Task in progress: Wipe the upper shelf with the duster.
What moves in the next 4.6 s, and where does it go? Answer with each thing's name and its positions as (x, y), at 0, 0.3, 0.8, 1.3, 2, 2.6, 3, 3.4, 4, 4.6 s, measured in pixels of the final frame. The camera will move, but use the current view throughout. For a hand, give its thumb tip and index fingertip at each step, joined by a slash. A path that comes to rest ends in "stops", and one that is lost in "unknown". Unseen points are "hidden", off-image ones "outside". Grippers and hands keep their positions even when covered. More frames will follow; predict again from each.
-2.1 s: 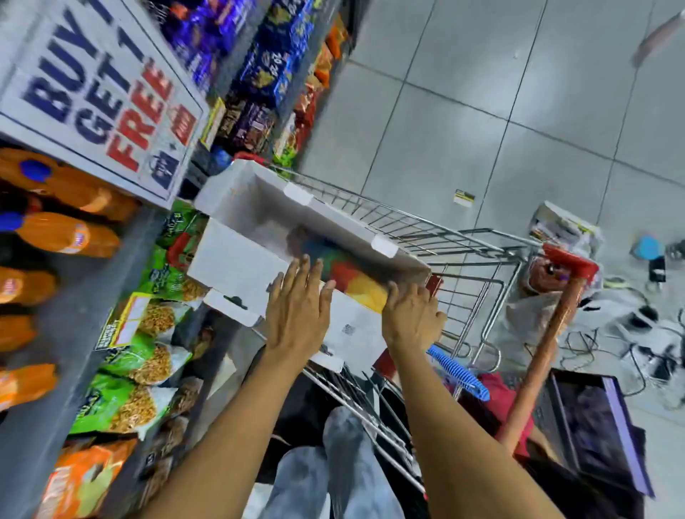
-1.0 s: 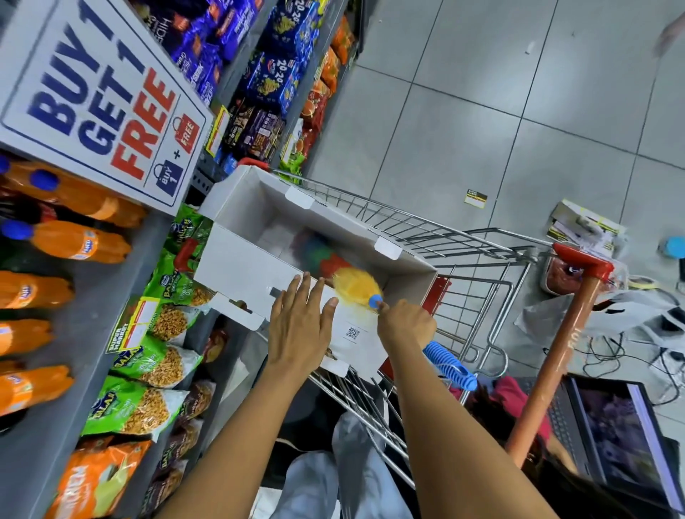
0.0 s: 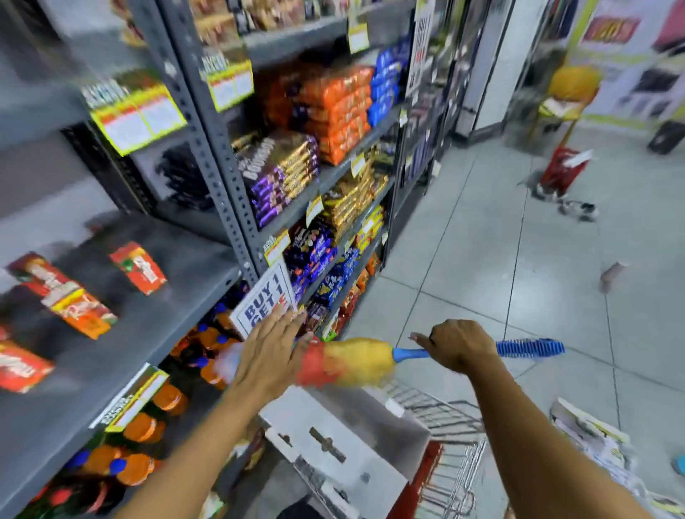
rainbow feather duster with blue handle: (359, 362) (296, 336) outside hidden outside outside outside outside hidden hidden
left hand: (313, 332)/(304, 306) (276, 245)/(265, 215) unknown
right hand: (411, 331)/(438, 343) (393, 271)/(428, 294) (163, 99)/(219, 151) outside outside outside outside outside unknown

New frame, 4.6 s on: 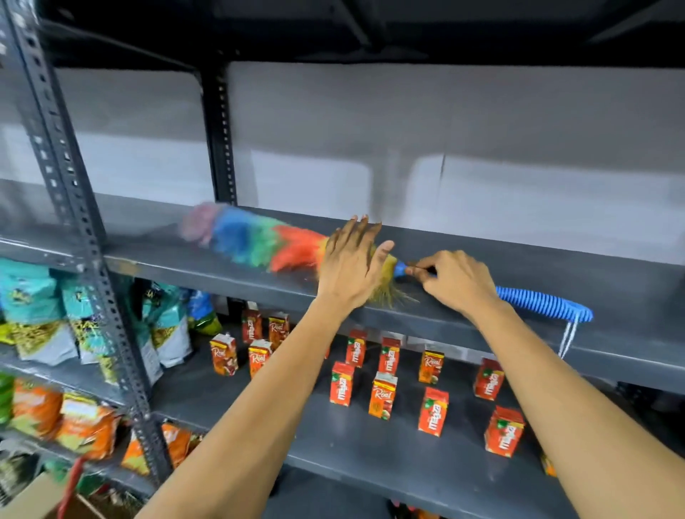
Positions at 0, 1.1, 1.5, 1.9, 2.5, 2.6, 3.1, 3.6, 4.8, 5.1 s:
rainbow feather duster with blue handle: (316, 253) outside outside (606, 336) (404, 281) (389, 276) (356, 262) (374, 266) (571, 333) (518, 339)
left hand: (385, 242)/(375, 224) (556, 295)/(539, 260) (551, 296)/(540, 261) (510, 281)/(499, 248) (384, 257)/(373, 230) (372, 256)/(361, 228) (346, 256)/(339, 229) (373, 247)/(368, 220) (563, 292)/(558, 254) (557, 264)/(552, 231)
right hand: (408, 266)/(402, 262) outside outside outside (468, 286)/(460, 286) (433, 280)/(426, 286) (397, 263)/(389, 257) (413, 267)/(407, 263) (683, 370)/(668, 375) (611, 362)/(602, 365)

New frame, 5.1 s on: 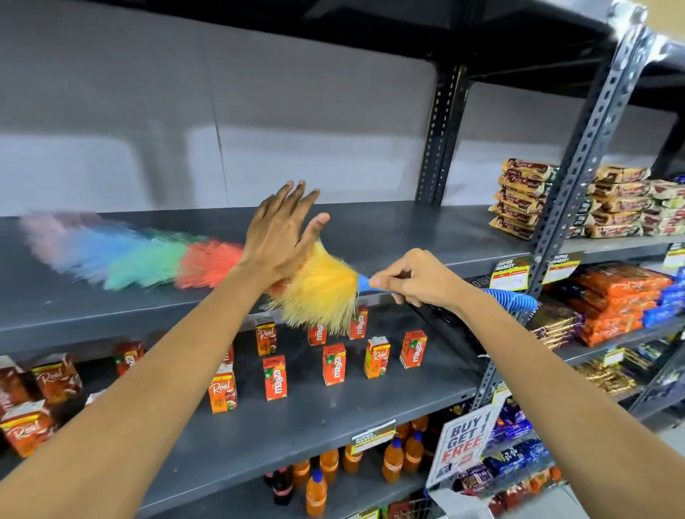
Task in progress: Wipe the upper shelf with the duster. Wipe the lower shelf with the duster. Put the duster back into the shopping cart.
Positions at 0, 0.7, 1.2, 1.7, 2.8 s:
rainbow feather duster with blue handle: (310, 287) (315, 440) (424, 484) outside outside
left hand: (321, 215)/(314, 187) (343, 232)/(337, 210) (418, 398)/(417, 367) (447, 510)/(439, 487) outside
right hand: (371, 281)/(367, 285) (376, 389)/(378, 389) (473, 463)/(488, 456) outside outside

